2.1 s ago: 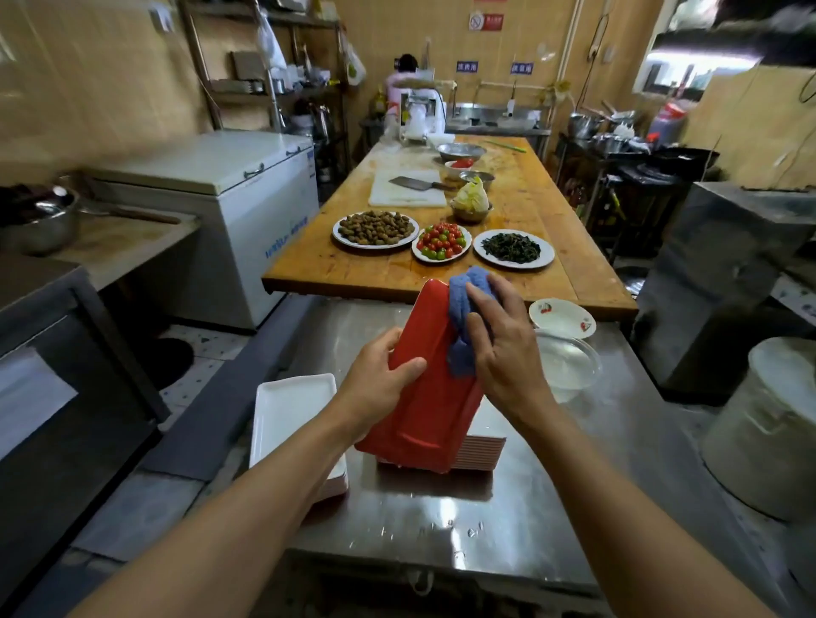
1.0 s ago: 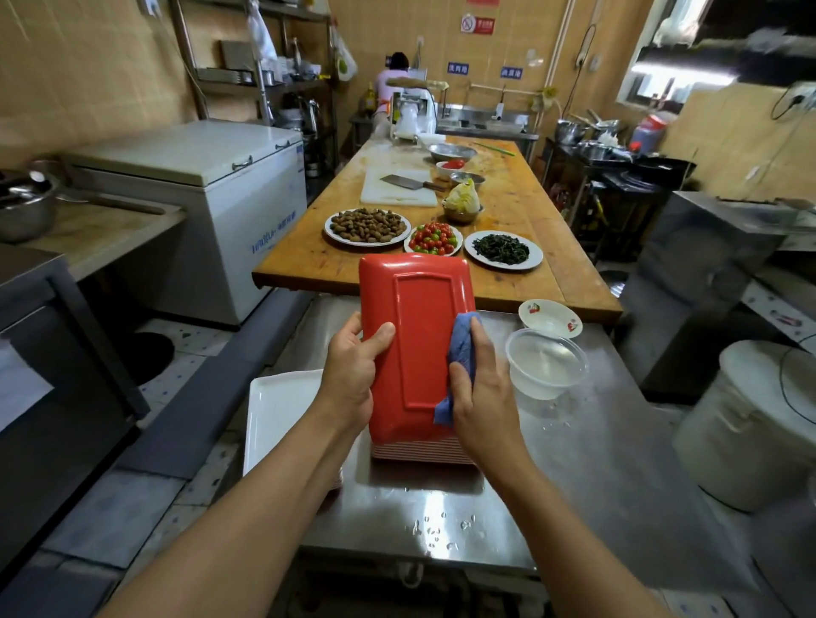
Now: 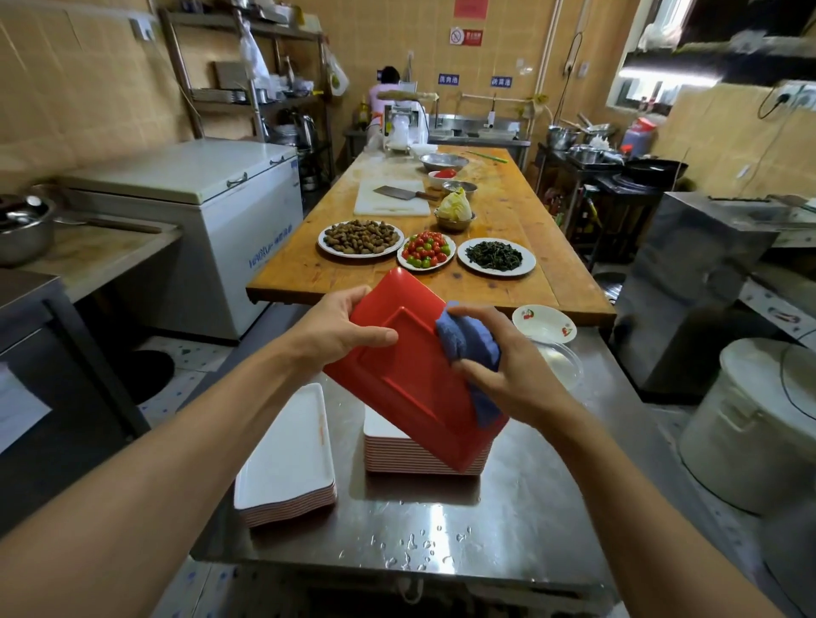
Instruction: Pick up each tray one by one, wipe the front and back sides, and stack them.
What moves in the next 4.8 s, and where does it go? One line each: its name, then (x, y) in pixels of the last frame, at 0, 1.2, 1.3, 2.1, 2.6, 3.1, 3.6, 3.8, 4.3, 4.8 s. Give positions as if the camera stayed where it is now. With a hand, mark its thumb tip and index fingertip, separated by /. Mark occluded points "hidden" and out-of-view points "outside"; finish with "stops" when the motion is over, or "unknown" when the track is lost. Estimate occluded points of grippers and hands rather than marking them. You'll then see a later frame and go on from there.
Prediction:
blue cloth: (468, 348) (433, 372) (394, 373) (405, 376) (380, 382) (382, 406) (400, 415) (406, 414) (471, 391) (451, 414)
red and white rectangular tray: (416, 370) (431, 361) (428, 361) (329, 387) (272, 378) (283, 446) (286, 439) stops
left hand: (402, 336)/(400, 305) (381, 339)/(387, 348) (374, 342)/(388, 349) (266, 375)/(274, 367) (253, 388)/(256, 382) (270, 509)/(278, 495) (290, 490)/(286, 478) (306, 494)/(288, 477) (364, 417)/(357, 406) (362, 427)/(370, 408)
right hand: (453, 362)/(447, 306) (420, 408)/(424, 363) (387, 408)/(388, 363) (407, 363)/(396, 347) (385, 380)/(380, 356) (386, 400)/(382, 379) (402, 410)/(400, 389) (409, 411)/(407, 389) (464, 396)/(472, 377) (453, 438)/(451, 431)

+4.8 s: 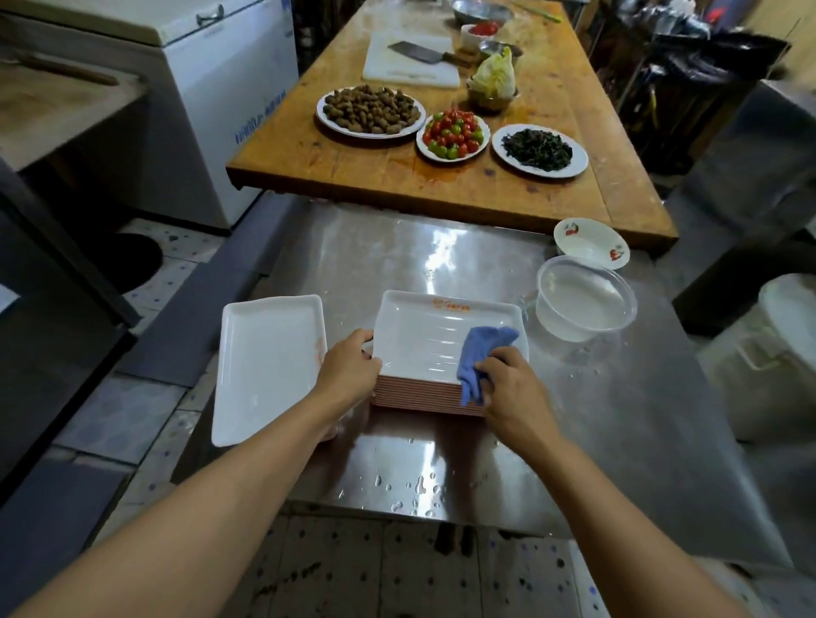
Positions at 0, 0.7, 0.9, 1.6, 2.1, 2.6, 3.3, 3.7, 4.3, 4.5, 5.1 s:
blue cloth: (481, 354) (402, 305) (434, 305) (441, 362) (459, 367) (529, 366) (581, 364) (592, 299) (440, 250) (492, 258) (538, 344)
red and white rectangular tray: (446, 339) (446, 339) (446, 339) (446, 339) (446, 339) (446, 339) (456, 342) (478, 309) (430, 386) (435, 363) (457, 301)
left hand: (370, 360)/(379, 337) (382, 358)/(377, 335) (376, 360)/(375, 338) (374, 360)/(377, 339) (366, 361)/(374, 340) (392, 351)/(383, 315) (452, 366)/(472, 351) (461, 298)/(462, 279) (416, 326)/(419, 291) (411, 314)/(415, 279) (417, 264)/(420, 242)
right hand: (482, 383)/(478, 373) (394, 327)/(397, 306) (431, 329)/(438, 307) (436, 380)/(434, 362) (474, 391)/(460, 371) (549, 384)/(532, 369) (591, 380)/(570, 389) (591, 310)/(594, 284) (447, 262)/(436, 190) (499, 249)/(502, 183) (514, 341)/(561, 292)

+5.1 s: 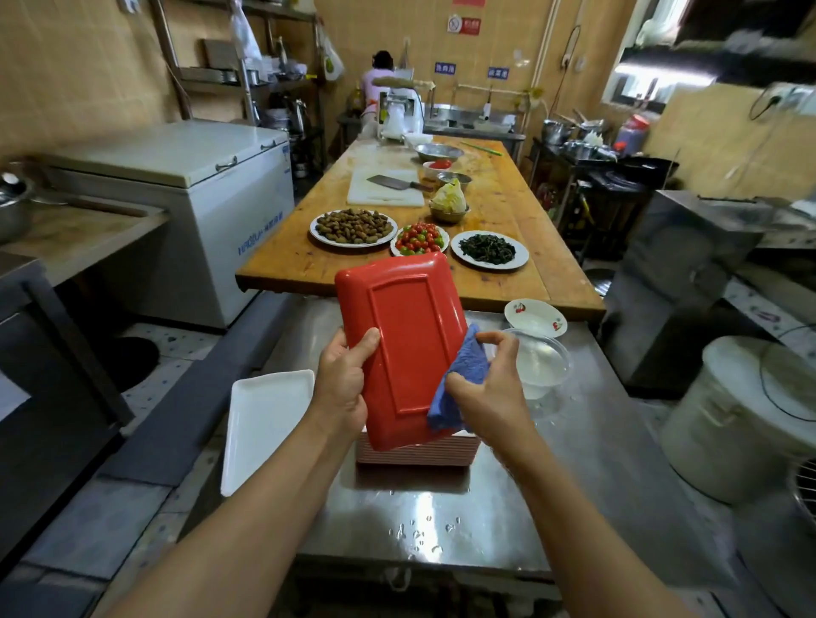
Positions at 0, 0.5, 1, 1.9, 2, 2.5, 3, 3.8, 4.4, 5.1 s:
blue cloth: (462, 376) (500, 377) (428, 299) (475, 353) (442, 355) (394, 347) (394, 374) (375, 386) (395, 397) (451, 405)
red and white rectangular tray: (405, 350) (419, 368) (440, 369) (422, 346) (430, 351) (369, 365) (301, 381) (273, 436) (275, 425) (271, 426)
left hand: (379, 329)/(381, 315) (409, 325)/(406, 293) (418, 337)/(420, 303) (381, 323)/(379, 325) (380, 328)/(382, 328) (323, 348)/(330, 342) (233, 377)/(243, 370) (254, 501)/(266, 483) (290, 489)/(280, 454) (356, 414)/(357, 399)
right hand: (447, 376)/(471, 340) (483, 394)/(489, 337) (422, 302)/(418, 253) (467, 388)/(467, 346) (433, 395)/(433, 354) (387, 359)/(392, 312) (396, 367)/(385, 362) (374, 382)/(372, 368) (394, 394)/(392, 378) (453, 416)/(455, 397)

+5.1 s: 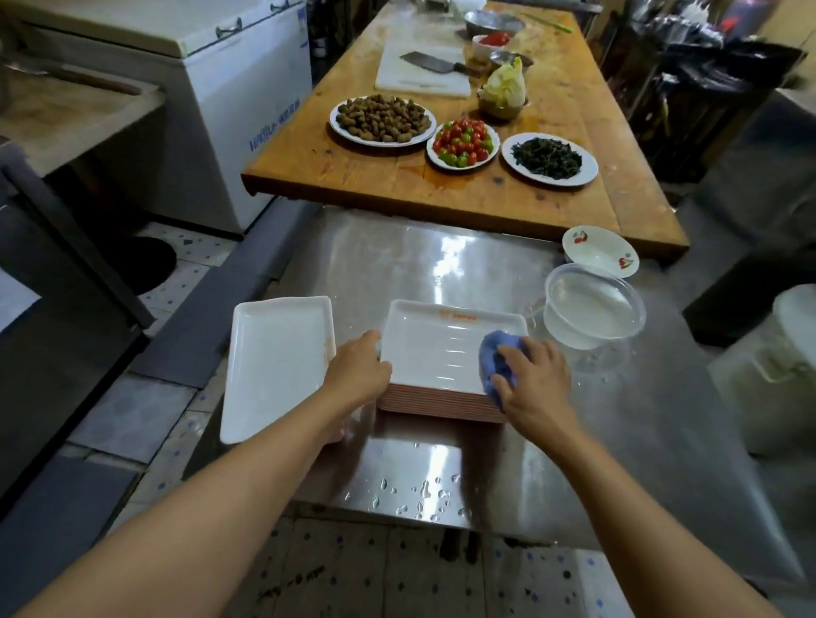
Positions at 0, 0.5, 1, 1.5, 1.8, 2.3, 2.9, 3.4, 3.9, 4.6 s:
blue cloth: (497, 359) (449, 365) (409, 317) (499, 327) (483, 372) (418, 368) (542, 381) (571, 392) (600, 365) (440, 269)
red and white rectangular tray: (453, 348) (453, 348) (453, 348) (453, 348) (453, 348) (453, 348) (453, 348) (466, 357) (512, 310) (425, 399)
left hand: (381, 360)/(382, 341) (378, 370)/(390, 337) (381, 368)/(387, 336) (384, 366)/(385, 340) (380, 371)/(385, 343) (378, 371)/(386, 339) (417, 364)/(402, 321) (449, 387)/(466, 373) (471, 314)/(468, 310) (383, 336)/(410, 326)
right hand: (499, 374)/(501, 350) (447, 394)/(439, 376) (405, 340)/(404, 323) (493, 347)/(500, 324) (490, 380)/(487, 372) (423, 392)/(419, 370) (562, 393)/(560, 388) (588, 407)/(591, 401) (615, 376)/(601, 349) (444, 278)/(435, 237)

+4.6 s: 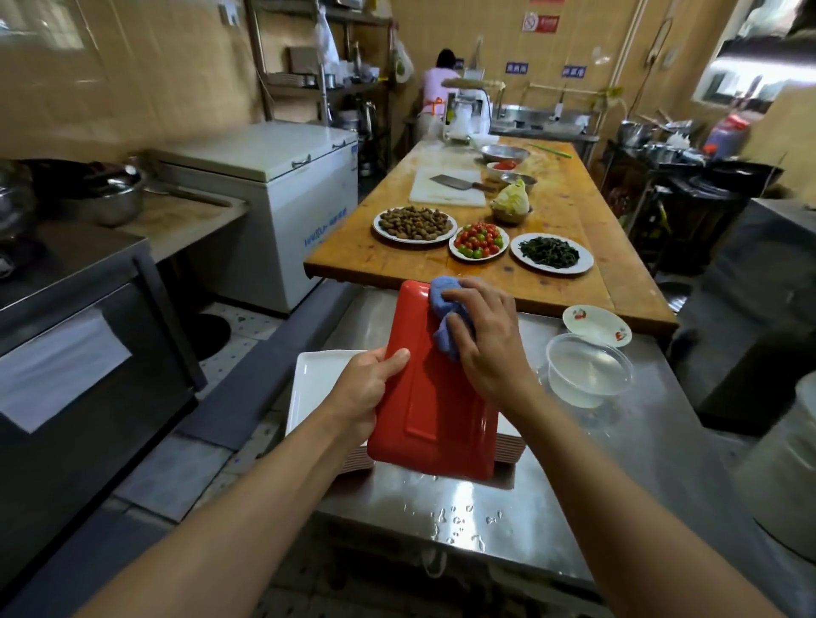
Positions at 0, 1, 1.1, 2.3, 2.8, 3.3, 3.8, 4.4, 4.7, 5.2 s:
blue cloth: (447, 311) (522, 394) (530, 391) (554, 355) (449, 324) (473, 360) (440, 356) (459, 391) (463, 397) (471, 387)
red and white rectangular tray: (436, 382) (470, 339) (475, 340) (484, 345) (474, 348) (393, 363) (343, 360) (330, 410) (333, 402) (329, 390)
left hand: (411, 352)/(429, 348) (437, 318)/(450, 311) (445, 326)/(456, 321) (456, 316)/(453, 315) (428, 318)/(438, 320) (346, 337)/(352, 333) (337, 365)/(339, 356) (324, 443)/(334, 443) (338, 454)/(336, 435) (407, 404)/(399, 394)
right hand: (450, 316)/(445, 293) (504, 387)/(534, 360) (513, 386)/(542, 360) (541, 396)/(546, 346) (437, 355)/(440, 306) (475, 358)/(469, 348) (446, 345)/(441, 345) (464, 379)/(460, 381) (466, 385)/(464, 385) (467, 366)/(471, 370)

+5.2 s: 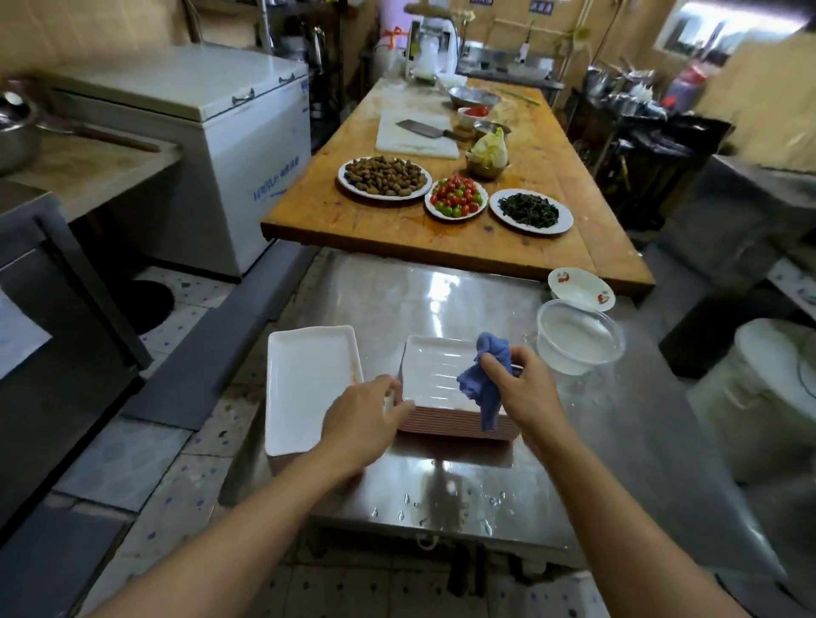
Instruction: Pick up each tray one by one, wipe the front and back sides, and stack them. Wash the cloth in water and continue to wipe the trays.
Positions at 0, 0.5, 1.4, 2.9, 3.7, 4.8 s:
blue cloth: (486, 375) (545, 364) (629, 299) (605, 303) (612, 292) (611, 303)
left hand: (411, 396)/(399, 383) (553, 342)/(569, 363) (646, 281)/(634, 293) (601, 274)/(590, 294) (601, 304)/(609, 298) (611, 273)/(599, 301)
right hand: (480, 352)/(484, 355) (540, 348)/(550, 315) (630, 289)/(630, 292) (600, 298)/(603, 301) (608, 282)/(618, 290) (598, 302)/(613, 306)

